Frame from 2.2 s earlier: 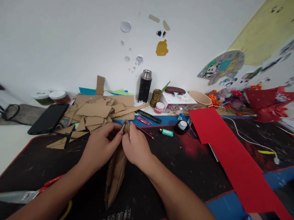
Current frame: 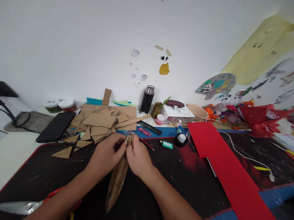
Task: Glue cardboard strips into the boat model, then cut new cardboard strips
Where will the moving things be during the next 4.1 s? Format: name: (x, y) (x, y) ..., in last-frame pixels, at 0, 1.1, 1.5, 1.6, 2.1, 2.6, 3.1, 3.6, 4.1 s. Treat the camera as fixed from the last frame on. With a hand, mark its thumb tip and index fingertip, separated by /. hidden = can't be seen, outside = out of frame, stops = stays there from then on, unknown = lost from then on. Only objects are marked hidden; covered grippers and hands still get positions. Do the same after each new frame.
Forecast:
left hand: (127, 141)/(127, 144) (124, 138)/(124, 140) (122, 135)/(121, 138) (121, 134)/(121, 138) (123, 136)/(123, 140) (121, 137)/(123, 141) (123, 139)/(125, 144) (124, 140)/(127, 145) (125, 149)/(132, 138)
right hand: (128, 144)/(127, 143) (122, 147)/(122, 143) (116, 150)/(120, 138) (115, 150)/(120, 137) (123, 141)/(122, 142) (124, 142)/(122, 145) (126, 143)/(125, 148) (127, 142)/(126, 148) (131, 139)/(131, 146)

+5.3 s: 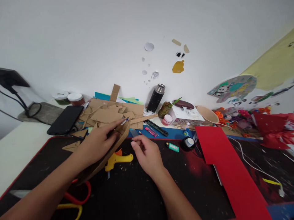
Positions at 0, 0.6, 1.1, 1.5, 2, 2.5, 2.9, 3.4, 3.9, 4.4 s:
cardboard boat model: (107, 155) (100, 154) (91, 147) (93, 138) (97, 140) (102, 141) (101, 144) stops
yellow hot glue gun: (116, 159) (110, 162) (130, 138) (143, 135) (142, 136) (139, 135) (138, 136) (140, 137) stops
left hand: (120, 131)/(125, 120) (115, 130)/(123, 120) (101, 123)/(111, 110) (98, 124)/(105, 120) (104, 129)/(112, 129) (106, 131)/(113, 132) (107, 132)/(115, 133) (107, 133)/(113, 136) (106, 133)/(112, 136) (105, 134)/(109, 138)
right hand: (131, 143)/(131, 142) (116, 167)/(113, 155) (131, 141)/(132, 142) (144, 133)/(138, 138) (145, 135)/(134, 144) (144, 136)/(133, 147) (143, 138)/(131, 149) (141, 141)/(132, 151) (138, 143)/(133, 153) (139, 143)/(132, 154)

